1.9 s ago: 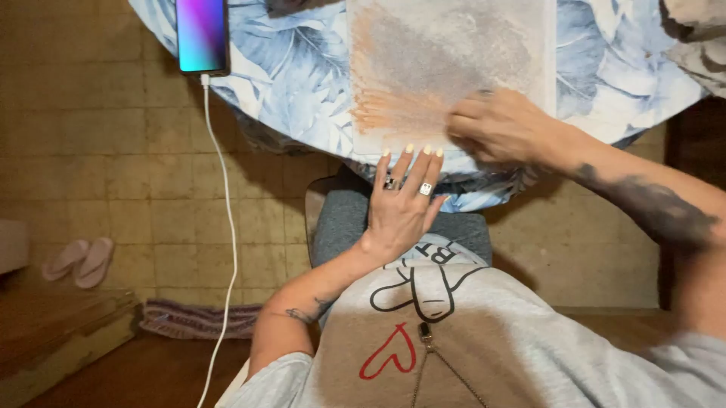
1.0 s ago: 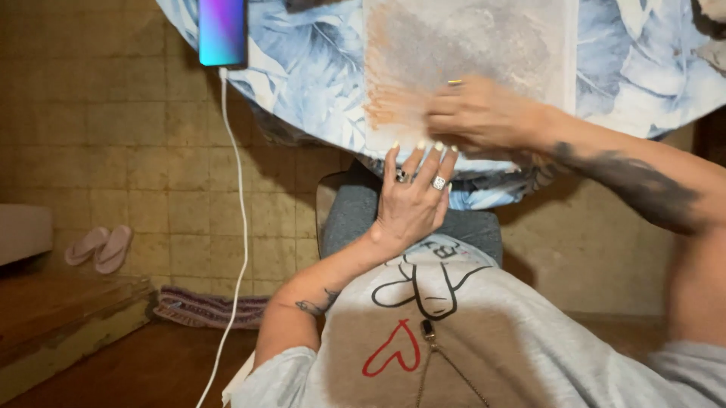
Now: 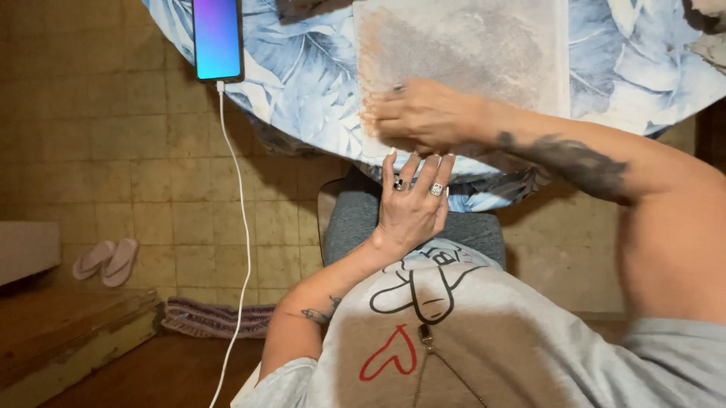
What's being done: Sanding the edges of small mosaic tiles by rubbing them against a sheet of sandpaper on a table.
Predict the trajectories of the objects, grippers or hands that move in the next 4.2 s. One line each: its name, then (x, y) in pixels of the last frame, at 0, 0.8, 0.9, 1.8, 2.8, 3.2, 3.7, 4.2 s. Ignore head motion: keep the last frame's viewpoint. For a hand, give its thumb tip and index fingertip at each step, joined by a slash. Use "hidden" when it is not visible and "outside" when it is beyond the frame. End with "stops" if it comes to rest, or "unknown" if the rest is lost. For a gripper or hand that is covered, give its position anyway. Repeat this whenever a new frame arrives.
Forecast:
small white rectangular tile: hidden (451, 129) (452, 130) (450, 139) (441, 140) (435, 146) (431, 143) (428, 139)
left hand: (441, 190)/(451, 157) (447, 152)/(450, 114) (446, 153)/(451, 117) (429, 143)/(432, 113) (435, 148)/(439, 136) (431, 157)/(431, 143) (431, 184)/(421, 156) (422, 148)/(423, 138)
right hand: (386, 140)/(395, 138) (451, 121)/(441, 131) (455, 121)/(447, 134) (459, 133)/(457, 130) (447, 132)/(449, 145) (444, 137)/(456, 147) (439, 146)/(448, 139) (428, 128)/(445, 147)

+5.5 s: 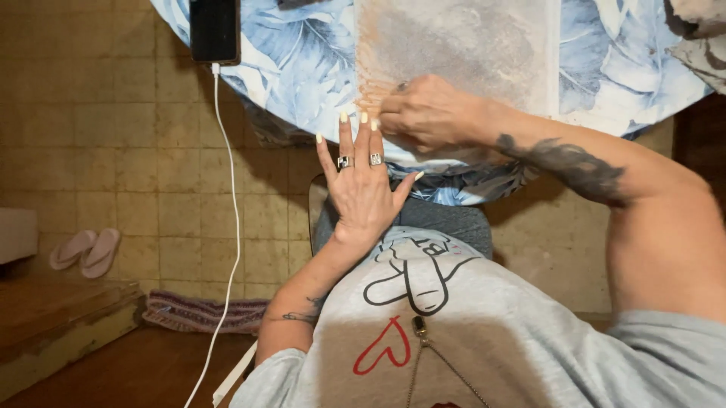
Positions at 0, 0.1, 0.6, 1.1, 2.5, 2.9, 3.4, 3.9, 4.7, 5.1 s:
left hand: (418, 171)/(372, 123) (417, 172)/(374, 124) (411, 169)/(361, 124) (408, 175)/(361, 121) (425, 160)/(421, 129) (427, 161)/(430, 134) (412, 173)/(366, 124) (406, 182)/(365, 122) (398, 179)/(364, 120) (428, 171)/(427, 122)
right hand: (387, 130)/(406, 129) (427, 132)/(439, 135) (379, 138)/(394, 133) (394, 139)/(405, 132) (442, 132)/(448, 150) (438, 133)/(448, 156) (422, 127)/(426, 122) (517, 146)/(518, 143) (543, 98)/(541, 100) (440, 133)/(448, 149)

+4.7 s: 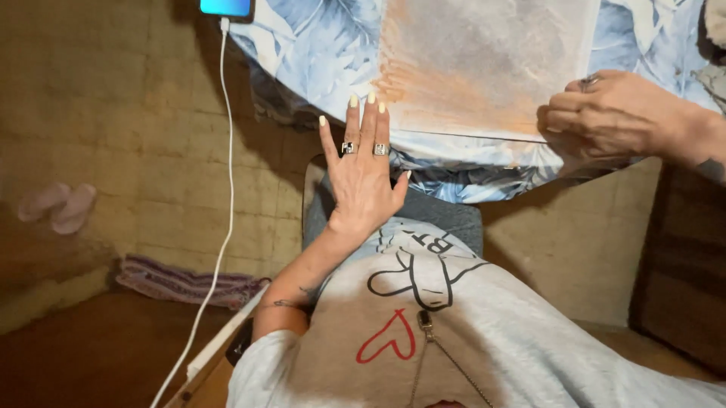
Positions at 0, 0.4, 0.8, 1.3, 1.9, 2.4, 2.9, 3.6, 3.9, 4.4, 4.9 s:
small white rectangular tile: hidden (453, 132) (446, 134) (443, 130) (441, 124) (435, 118) (431, 133) (435, 144) hidden hidden hidden
left hand: (409, 173)/(384, 107) (445, 168)/(454, 117) (444, 166)/(447, 117) (421, 180)/(386, 118) (436, 158)/(437, 109) (433, 152)/(430, 103) (433, 146)/(437, 110) (433, 155)/(452, 117) (430, 156)/(447, 113) (407, 177)/(399, 134) (406, 178)/(396, 129)
right hand: (567, 108)/(564, 109) (461, 130)/(465, 148) (453, 129)/(454, 147) (444, 132)/(439, 125) (452, 122)/(443, 136) (448, 121)/(421, 136) (455, 135)/(431, 142) (450, 133)/(445, 165) (433, 139)/(434, 165) (422, 119)/(428, 119) (480, 140)/(488, 136)

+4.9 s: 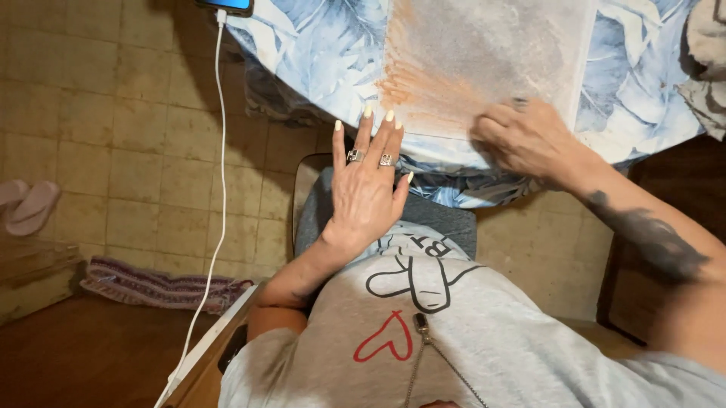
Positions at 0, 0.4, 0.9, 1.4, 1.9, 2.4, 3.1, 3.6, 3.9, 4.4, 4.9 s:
small white rectangular tile: hidden hidden hidden hidden (483, 17) outside outside outside outside stops
left hand: (409, 177)/(402, 127) (400, 175)/(379, 113) (398, 174)/(380, 112) (449, 119)/(452, 67) (471, 23)/outside outside outside outside outside stops
right hand: (481, 140)/(488, 136) (488, 140)/(481, 136) (438, 130)/(434, 128) (472, 97)/(464, 115) outside/(468, 38) outside outside outside outside outside outside

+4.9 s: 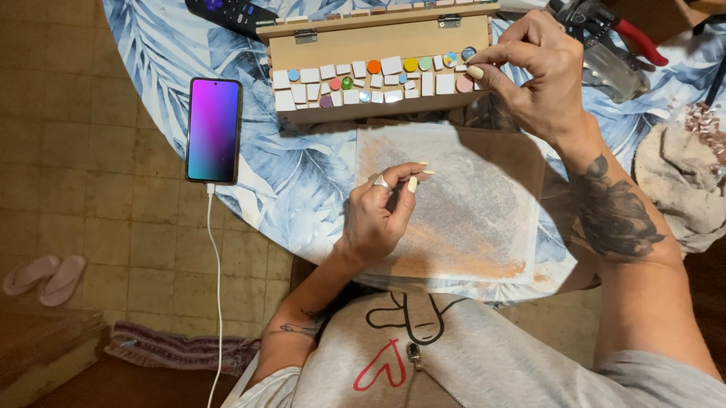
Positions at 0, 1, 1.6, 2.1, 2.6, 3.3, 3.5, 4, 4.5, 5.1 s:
round orange tile: (483, 57) (483, 57) (481, 57) (480, 58) (454, 141) (419, 246) (413, 258) hidden hidden hidden
left hand: (410, 183)/(420, 167) (412, 185)/(422, 169) (412, 186)/(422, 169) (409, 186)/(419, 170) (409, 189)/(419, 173) (411, 250)/(415, 234) (410, 261)/(412, 250) (403, 316)/(404, 287) (400, 314)/(402, 282) (395, 315)/(403, 282)
right hand: (467, 63)/(475, 54) (505, 42)/(497, 38) (490, 51)/(490, 46) (487, 57)/(487, 47) (499, 44)/(506, 56) (429, 233)/(438, 222) (417, 245)/(413, 258) (455, 272)/(464, 270) (394, 242)/(404, 251) (372, 192)/(376, 203)

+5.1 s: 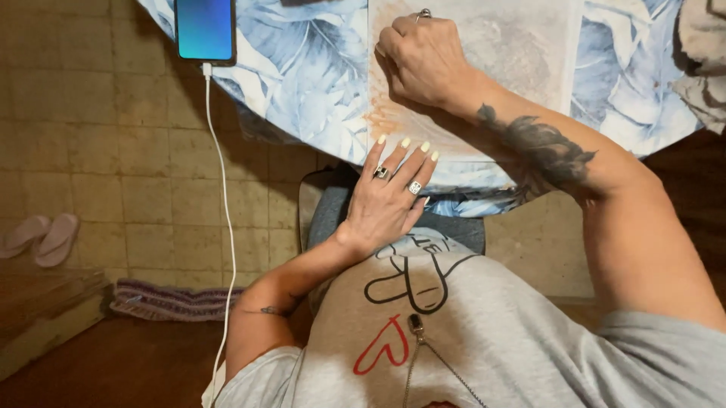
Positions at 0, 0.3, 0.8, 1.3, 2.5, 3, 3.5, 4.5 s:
left hand: (424, 201)/(433, 159) (422, 198)/(433, 160) (424, 194)/(436, 158) (421, 196)/(432, 159) (450, 154)/(460, 129) (457, 151)/(460, 133) (441, 203)/(441, 161) (432, 207)/(440, 165)
right hand: (396, 57)/(401, 73) (525, 149)/(526, 146) (466, 124)/(483, 144) (465, 140)/(473, 133) (463, 134)/(470, 158) (461, 136)/(470, 154) (482, 150)/(488, 146) (478, 131)/(494, 144)

